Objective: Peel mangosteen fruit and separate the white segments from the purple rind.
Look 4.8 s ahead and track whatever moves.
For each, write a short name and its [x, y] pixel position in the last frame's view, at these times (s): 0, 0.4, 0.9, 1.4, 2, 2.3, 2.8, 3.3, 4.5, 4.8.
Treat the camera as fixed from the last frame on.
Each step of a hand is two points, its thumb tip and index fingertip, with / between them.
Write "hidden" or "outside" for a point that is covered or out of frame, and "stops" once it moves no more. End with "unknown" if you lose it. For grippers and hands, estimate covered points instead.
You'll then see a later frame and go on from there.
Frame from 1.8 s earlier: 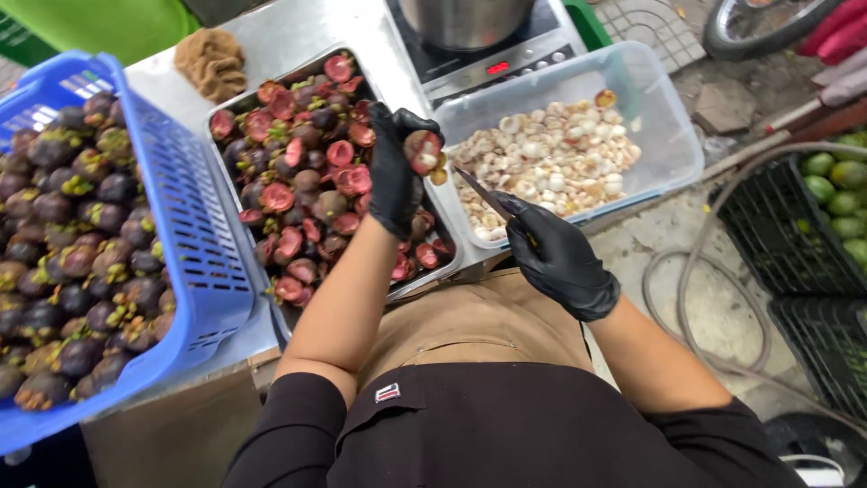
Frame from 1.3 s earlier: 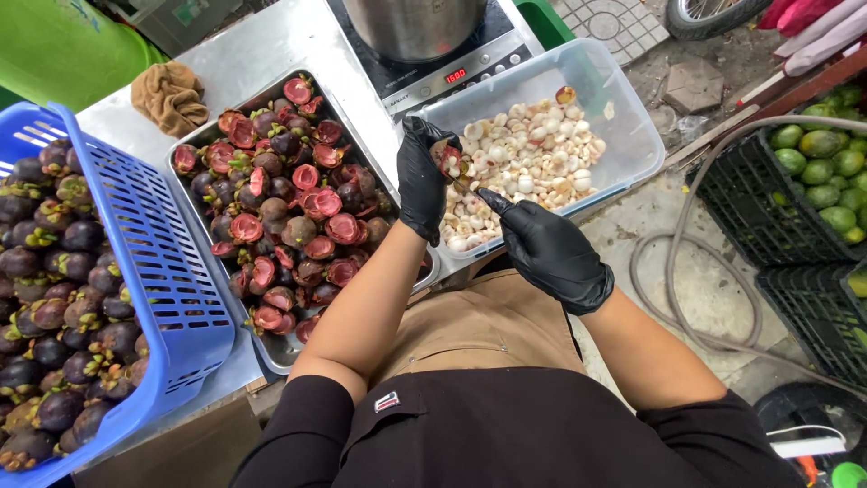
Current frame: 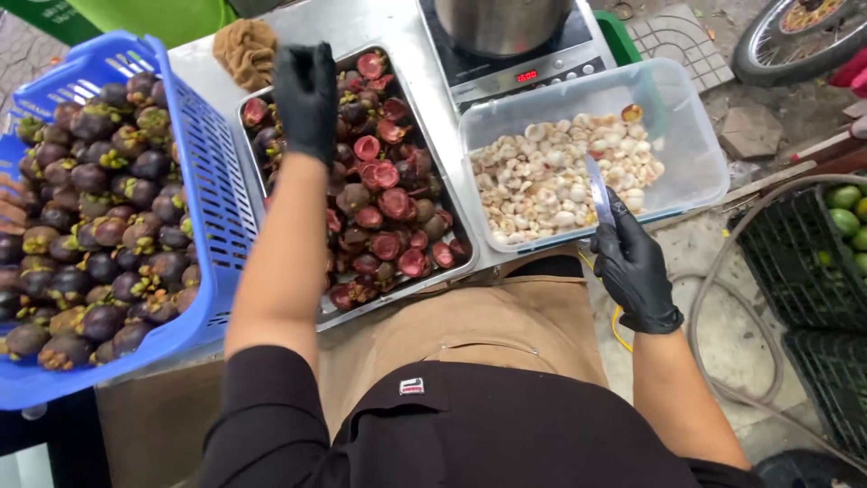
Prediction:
yellow-handled knife: [603, 206] [585, 216] [540, 228] [473, 236] [433, 237] [433, 232] [433, 226] [433, 219] [516, 179] [564, 173]
purple mangosteen: hidden hidden hidden [299, 183] [406, 192] [408, 199] [408, 204] [380, 199] [484, 155] [523, 137]
left hand: [324, 46]/[315, 62] [254, 32]/[253, 37] [181, 204]/[181, 190] [247, 166]/[305, 170] [378, 188]/[412, 163] [423, 211]/[410, 176] [409, 208]/[403, 183] [360, 195]/[387, 186] [468, 124]/[485, 146] [498, 104]/[527, 133]
right hand: [596, 227]/[601, 189] [582, 235]/[586, 196] [544, 231]/[519, 220] [476, 237]/[454, 213] [428, 230]/[422, 171] [430, 225]/[425, 184] [431, 221]/[422, 186] [434, 193]/[449, 240] [545, 213]/[528, 179] [568, 204]/[567, 174]

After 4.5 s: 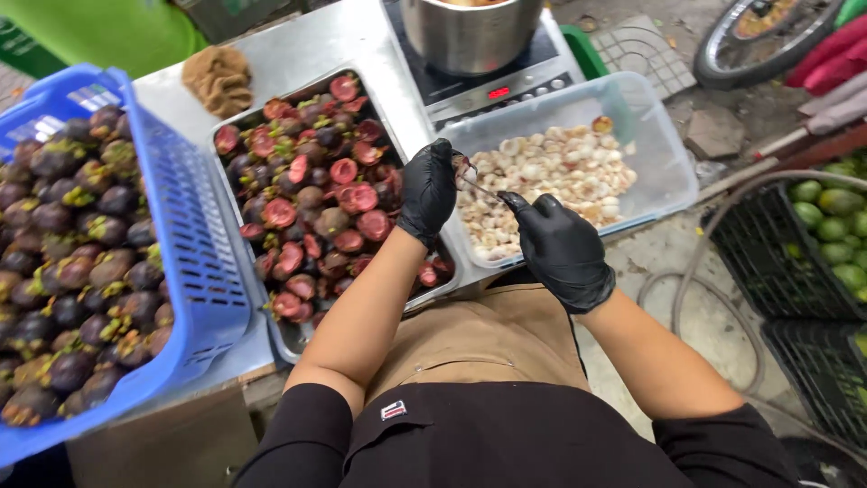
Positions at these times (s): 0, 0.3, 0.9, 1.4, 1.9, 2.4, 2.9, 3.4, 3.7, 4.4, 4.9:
yellow-handled knife: [493, 195] [539, 185] [530, 190] [533, 187] [546, 191] [559, 206] [491, 231] [426, 246] [372, 275] [380, 264] [386, 257]
purple mangosteen: [461, 172] [497, 152] [499, 151] [505, 153] [509, 153] hidden hidden hidden hidden hidden hidden
purple mangosteen: hidden hidden hidden hidden hidden hidden hidden [99, 250] [273, 249] [339, 243] [342, 248]
left hand: [442, 143]/[461, 163] [471, 121]/[501, 148] [480, 129]/[502, 144] [498, 137]/[511, 147] [503, 135]/[509, 148] [336, 110]/[331, 120] [130, 214]/[121, 200] [121, 258]/[95, 236] [292, 270]/[267, 221] [347, 251]/[333, 226] [338, 244]/[344, 223]
right hand: [524, 227]/[504, 195] [546, 216]/[543, 186] [546, 215]/[541, 187] [548, 218]/[544, 183] [554, 219]/[553, 188] [563, 222]/[561, 192] [481, 254]/[483, 217] [434, 272]/[424, 240] [372, 273]/[352, 270] [367, 257]/[354, 223] [373, 238]/[351, 245]

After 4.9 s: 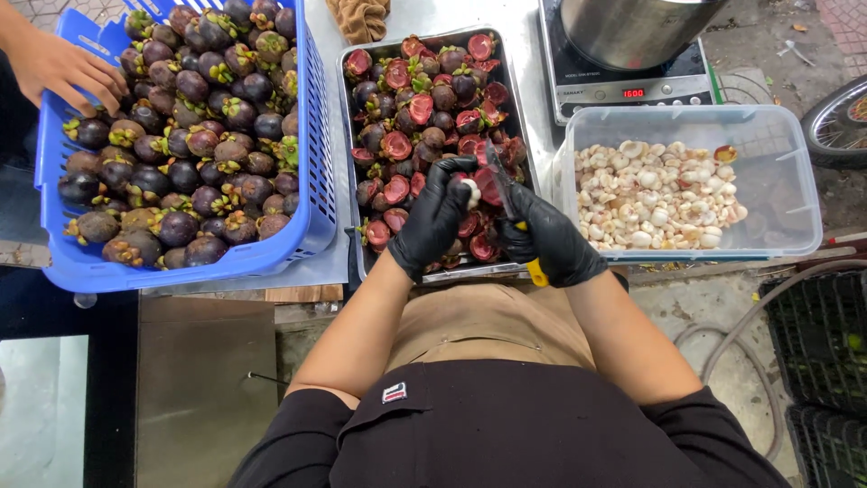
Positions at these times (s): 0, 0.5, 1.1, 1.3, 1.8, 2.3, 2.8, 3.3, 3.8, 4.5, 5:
yellow-handled knife: [512, 210] [470, 165] [646, 178] [697, 193] [695, 187] [707, 193] hidden hidden hidden [631, 223] [631, 223]
rectangular steel tray: [436, 155] [436, 155] [436, 155] [436, 155] [436, 155] [436, 155] [436, 155] [436, 155] [445, 156] [439, 158] [437, 179]
pile of mangosteen rinds: [431, 138] [431, 138] [431, 138] [431, 138] [431, 138] [431, 138] [431, 138] [431, 138] [431, 138] [436, 158] [434, 179]
purple mangosteen: [469, 190] [434, 164] [621, 148] [643, 146] [647, 151] [659, 149] hidden hidden hidden hidden hidden
left hand: [467, 185]/[473, 168] [419, 155]/[403, 132] [607, 111]/[628, 145] [629, 110]/[654, 142] [635, 122]/[651, 140] [655, 130]/[662, 135] [540, 132]/[528, 115] [450, 206]/[443, 179] [391, 216]/[383, 195] [372, 264]/[352, 268] [354, 280]/[358, 265]
right hand: [509, 188]/[479, 189] [490, 185]/[474, 162] [651, 208]/[648, 179] [689, 209]/[693, 188] [697, 219]/[704, 187] [704, 221]/[704, 192] [687, 232]/[680, 203] [666, 236]/[658, 224] [626, 220]/[628, 213] [528, 229]/[531, 209] [525, 249]/[520, 230]

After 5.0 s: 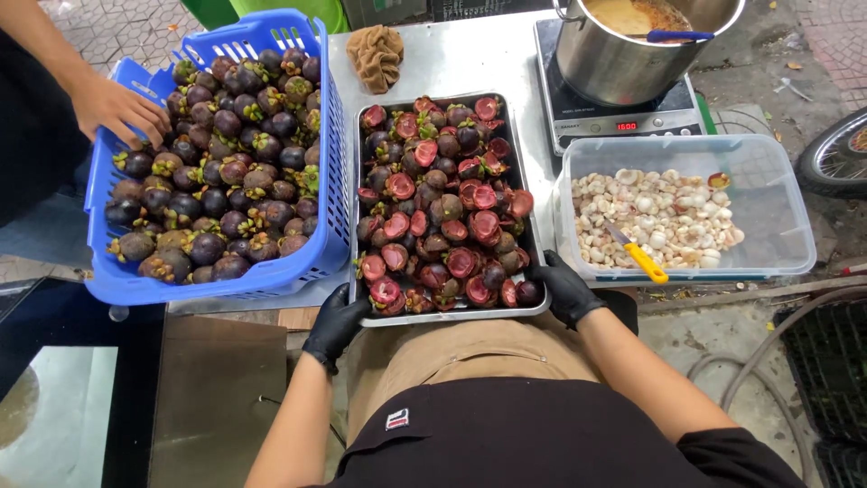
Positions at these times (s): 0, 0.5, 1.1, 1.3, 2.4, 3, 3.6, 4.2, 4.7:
rectangular steel tray: [447, 207] [445, 217] [463, 200] [476, 205] outside outside [800, 197] [744, 180] [716, 155]
pile of mangosteen rinds: [444, 207] [444, 217] [461, 199] [476, 201] outside outside [803, 193] [745, 174] [699, 132]
left hand: [368, 301]/[373, 287] [360, 304]/[369, 290] [358, 314]/[364, 290] [372, 330]/[379, 299] [854, 310]/[851, 267] outside [783, 298]/[767, 279] [751, 255]/[740, 246] [689, 207]/[696, 203]
right hand: [531, 273]/[527, 255] [534, 285]/[528, 268] [571, 287]/[567, 269] [612, 296]/[603, 268] outside outside outside [838, 162]/[826, 161] [767, 94]/[764, 97]

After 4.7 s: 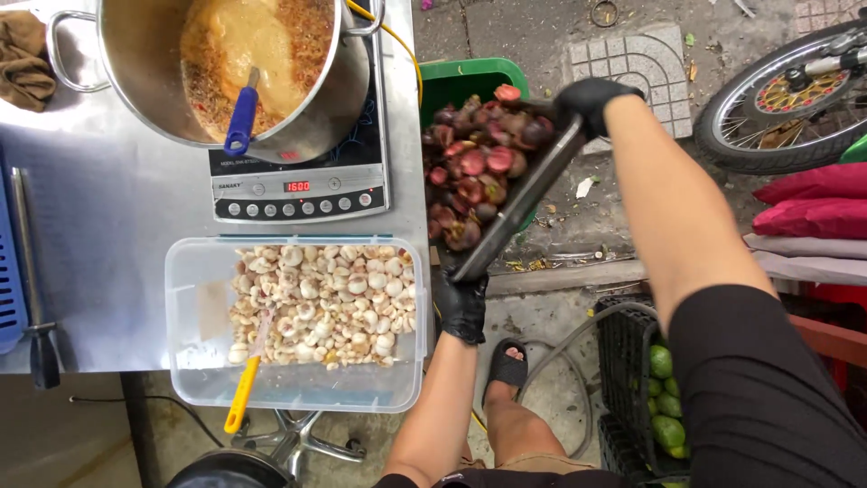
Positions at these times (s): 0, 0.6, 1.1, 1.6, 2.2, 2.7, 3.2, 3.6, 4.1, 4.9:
rectangular steel tray: [504, 187] [506, 164] [521, 187] [519, 187] [673, 226] [132, 425] outside outside [3, 275] [46, 239]
pile of mangosteen rinds: [477, 163] [463, 160] [460, 188] [460, 188] [460, 188] hidden hidden hidden hidden hidden
left hand: [447, 263]/[457, 258] [452, 251]/[469, 236] [487, 297]/[496, 278] [517, 287]/[550, 289] [524, 413]/[501, 362] outside outside outside outside [68, 356]/[67, 323]
right hand: [557, 118]/[558, 119] [543, 65]/[544, 68] [537, 84]/[533, 61] [515, 211]/[514, 176] [833, 441]/outside outside/[497, 475] [79, 462]/[103, 414] [164, 387]/[169, 399] [355, 393]/[342, 413] [369, 376]/[381, 421]

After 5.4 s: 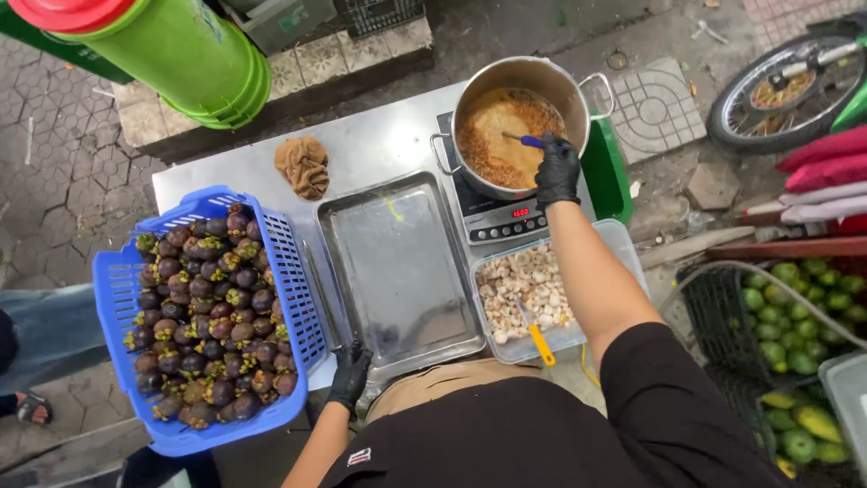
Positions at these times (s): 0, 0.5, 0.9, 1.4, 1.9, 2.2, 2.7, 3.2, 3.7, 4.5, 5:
blue-handled ladle: [530, 141] [511, 109] [537, 171] [549, 116] [568, 156] [531, 183] [555, 124] [527, 167] [518, 115] [566, 130] [544, 159]
left hand: [370, 347]/[356, 331] [408, 367]/[396, 352] [407, 369]/[395, 352] [405, 355]/[393, 337] [403, 351]/[393, 333] [401, 352]/[392, 333] [396, 356]/[386, 337] [402, 348]/[391, 330] [410, 341]/[399, 321] [408, 334]/[397, 312] [412, 333]/[403, 311]
right hand: [543, 129]/[550, 133] [512, 120]/[506, 105] [582, 185]/[554, 189] [564, 134]/[549, 125] [576, 151]/[577, 150] [544, 197]/[538, 182] [563, 148]/[555, 126] [554, 195]/[534, 184] [519, 120]/[512, 105] [557, 136]/[557, 121] [557, 142]/[550, 149]

